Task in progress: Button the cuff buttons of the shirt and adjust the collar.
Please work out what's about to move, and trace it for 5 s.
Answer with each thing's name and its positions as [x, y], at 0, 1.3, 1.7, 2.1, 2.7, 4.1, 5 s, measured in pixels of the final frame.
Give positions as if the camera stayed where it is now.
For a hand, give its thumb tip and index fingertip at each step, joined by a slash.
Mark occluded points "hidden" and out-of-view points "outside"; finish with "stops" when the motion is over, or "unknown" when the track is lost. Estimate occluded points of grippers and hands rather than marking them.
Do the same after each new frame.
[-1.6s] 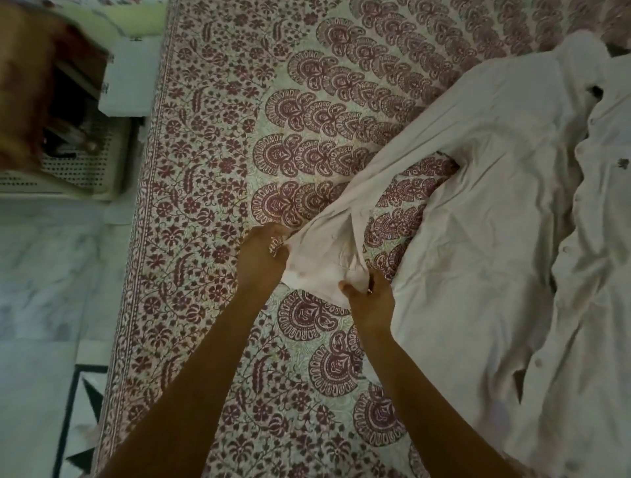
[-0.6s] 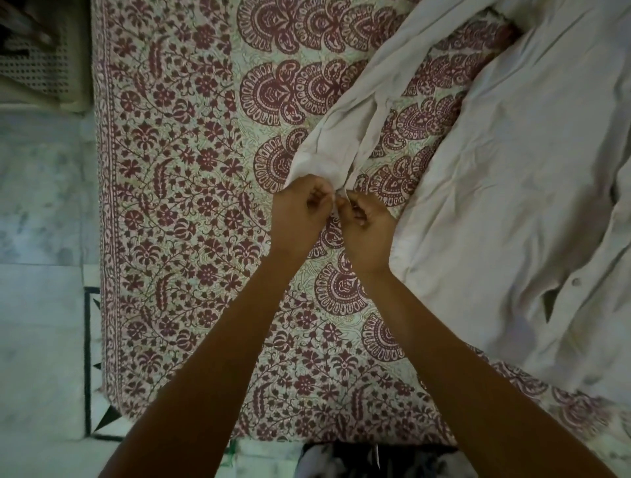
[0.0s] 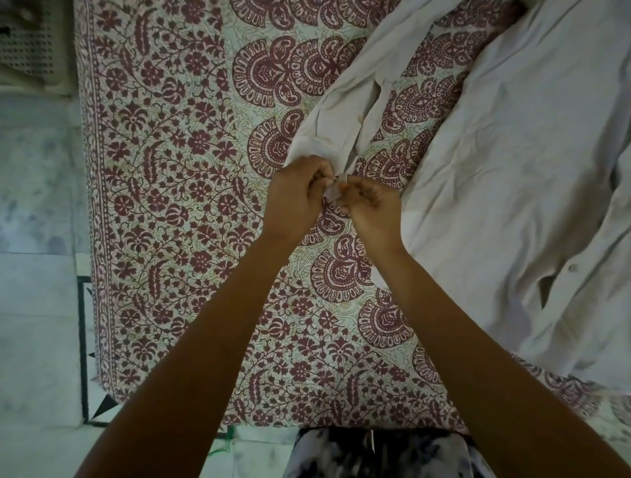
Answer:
white long-sleeved shirt: [596, 133] [587, 139] [581, 142] [585, 145] [577, 146] [603, 131] [622, 124]
left hand: [322, 176]/[326, 177] [335, 177]/[345, 167] [337, 171]/[340, 176] [334, 175]/[340, 176] [333, 174]/[338, 184] [299, 154]/[297, 132] [256, 132]/[237, 118]
right hand: [344, 187]/[333, 180] [354, 178]/[350, 177] [351, 177]/[350, 177] [352, 178]/[349, 182] [347, 181]/[345, 189] [349, 154]/[331, 163] [311, 149]/[314, 151]

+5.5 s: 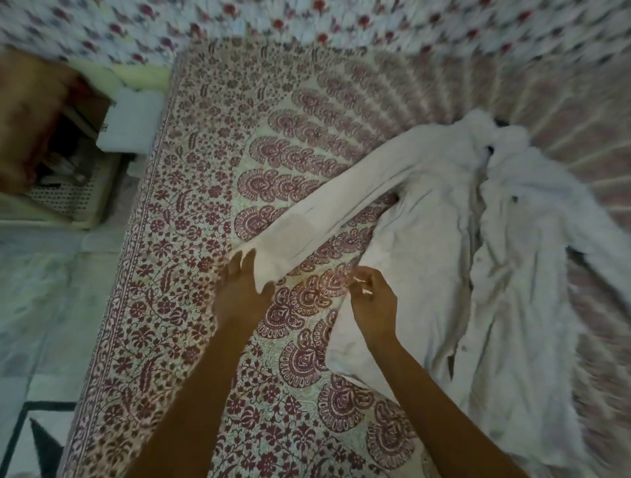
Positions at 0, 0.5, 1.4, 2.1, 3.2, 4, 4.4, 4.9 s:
white long-sleeved shirt: [478, 271] [467, 270] [467, 270] [442, 282] [443, 328] [457, 311] [450, 314] [451, 313]
black hanger with metal hook: [501, 122] [501, 122] [501, 122] [501, 122] [506, 206] [527, 158] [519, 159] [521, 159]
left hand: [270, 279]/[247, 247] [464, 239]/[441, 193] [526, 171]/[514, 150] [466, 133]/[450, 120] [487, 179]/[476, 170] [504, 136]/[487, 151] [493, 134]/[480, 146] [493, 135]/[479, 146]
right hand: [353, 281]/[355, 270] [563, 266]/[569, 242] [575, 182]/[578, 172] [516, 145]/[532, 149] [545, 189]/[544, 190] [575, 158]/[572, 164] [567, 184]/[563, 182] [566, 186]/[571, 180]

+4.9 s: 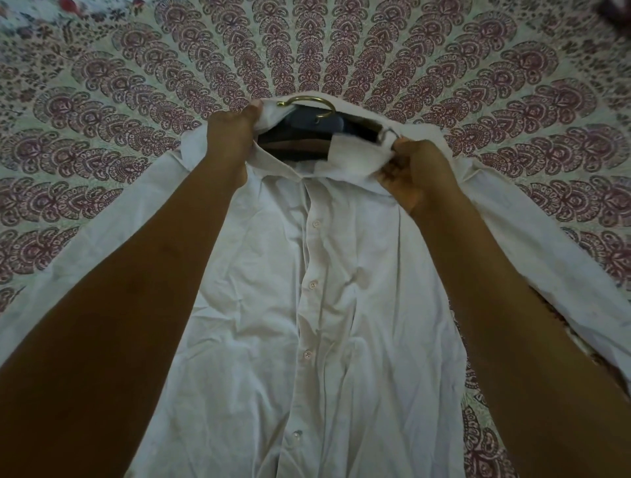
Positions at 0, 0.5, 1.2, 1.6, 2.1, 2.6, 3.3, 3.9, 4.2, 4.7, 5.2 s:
white long-sleeved shirt: [307, 361] [308, 362] [307, 360] [307, 359] [304, 357] [303, 356] [303, 359] [302, 356] [307, 356] [312, 473] hidden
black hanger with metal hook: [312, 125] [314, 126] [316, 123] [310, 132] [312, 136] [316, 97] [316, 102] [316, 100] [316, 111] [311, 52] hidden
left hand: [260, 98]/[254, 120] [257, 96]/[253, 116] [254, 97]/[256, 118] [258, 101]/[253, 120] [259, 111]/[262, 118] [262, 121]/[259, 127] [249, 206]/[267, 185] [256, 145]/[257, 111] [292, 131]/[281, 108] [256, 93]/[241, 49] unknown
right hand: [391, 149]/[387, 142] [385, 172]/[387, 176] [397, 172]/[382, 176] [363, 131]/[359, 135] [358, 110]/[360, 130] [337, 106]/[341, 68] [339, 112]/[344, 75] [336, 114]/[344, 77] [342, 127]/[344, 82] [439, 108]/[412, 43] unknown

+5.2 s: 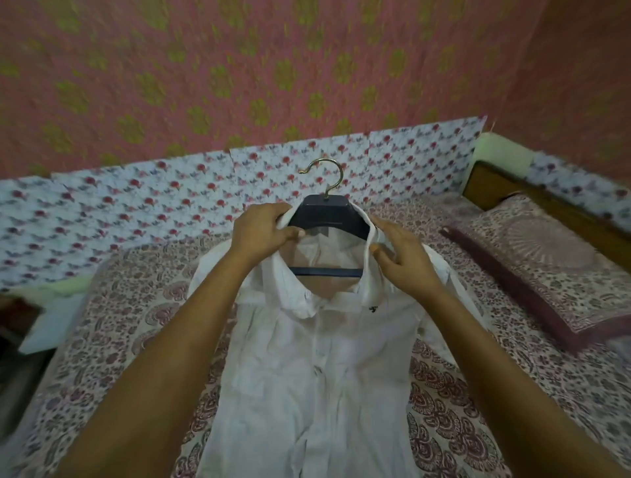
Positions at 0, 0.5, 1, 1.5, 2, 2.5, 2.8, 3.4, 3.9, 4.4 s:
white long-sleeved shirt: [317, 404] outside [355, 477] [423, 458] [343, 470] outside outside outside [337, 459] [313, 433]
black hanger with metal hook: [325, 214] [306, 147] outside outside outside outside outside outside outside outside
left hand: [301, 229]/[293, 222] [259, 184]/[247, 179] [222, 71]/[215, 18] [293, 52]/[297, 63] [178, 71]/[200, 57] outside/[19, 73] [73, 17]/[81, 92] [170, 56]/[207, 102] [92, 150]/[118, 136] [70, 115]/[95, 128]
right hand: [372, 245]/[370, 219] [385, 212]/[419, 174] [530, 72]/[537, 94] [565, 36]/[592, 63] [545, 19]/[553, 81] [494, 84]/[475, 86] [590, 9]/[559, 54] [542, 117]/[567, 150] outside [626, 83]/[628, 149]

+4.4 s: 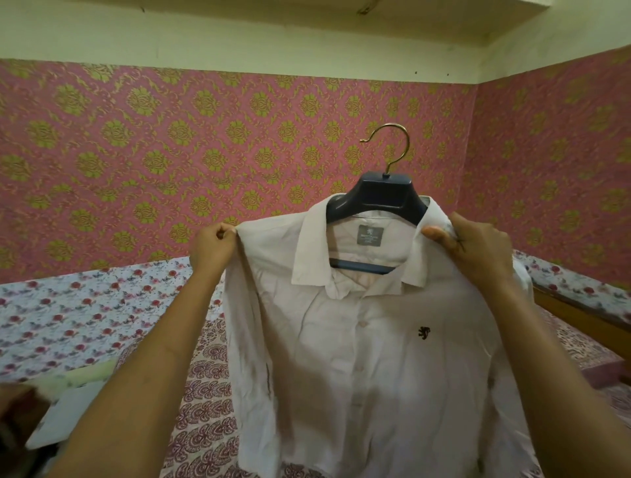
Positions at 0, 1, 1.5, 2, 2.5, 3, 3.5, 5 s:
white long-sleeved shirt: [360, 375] [353, 364] [363, 362] [358, 371] [411, 415] hidden hidden hidden
black hanger with metal hook: [383, 194] [363, 185] [363, 180] [375, 191] [469, 216] hidden hidden hidden
left hand: [230, 230]/[238, 235] [289, 218]/[289, 211] [296, 218]/[294, 220] [299, 225]/[300, 223] [397, 242]/[373, 243] unknown
right hand: [430, 226]/[458, 239] [493, 237]/[483, 257] [509, 248]/[503, 246] [413, 232]/[452, 239] [521, 274]/[578, 296] unknown

